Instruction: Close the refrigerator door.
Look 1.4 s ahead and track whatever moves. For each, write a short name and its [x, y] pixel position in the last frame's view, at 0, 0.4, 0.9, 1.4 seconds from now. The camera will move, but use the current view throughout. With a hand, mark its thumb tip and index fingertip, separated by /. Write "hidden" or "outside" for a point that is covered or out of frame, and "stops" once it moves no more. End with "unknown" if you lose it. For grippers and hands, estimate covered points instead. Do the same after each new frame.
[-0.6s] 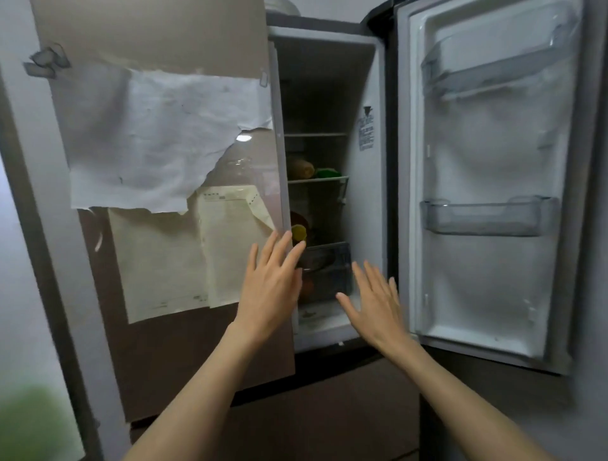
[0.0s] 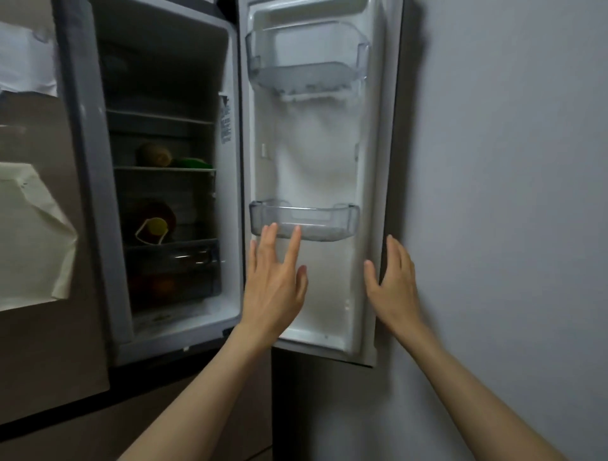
refrigerator door with clear shelves: [318, 176] [317, 180] [273, 197] [187, 188]
left hand: [301, 270]/[295, 231] [318, 271]/[316, 230] [249, 297]/[238, 251] [124, 352]/[129, 301]
right hand: [368, 261]/[389, 235] [367, 263]/[385, 247] [323, 292]/[341, 261] [136, 318]/[154, 272]

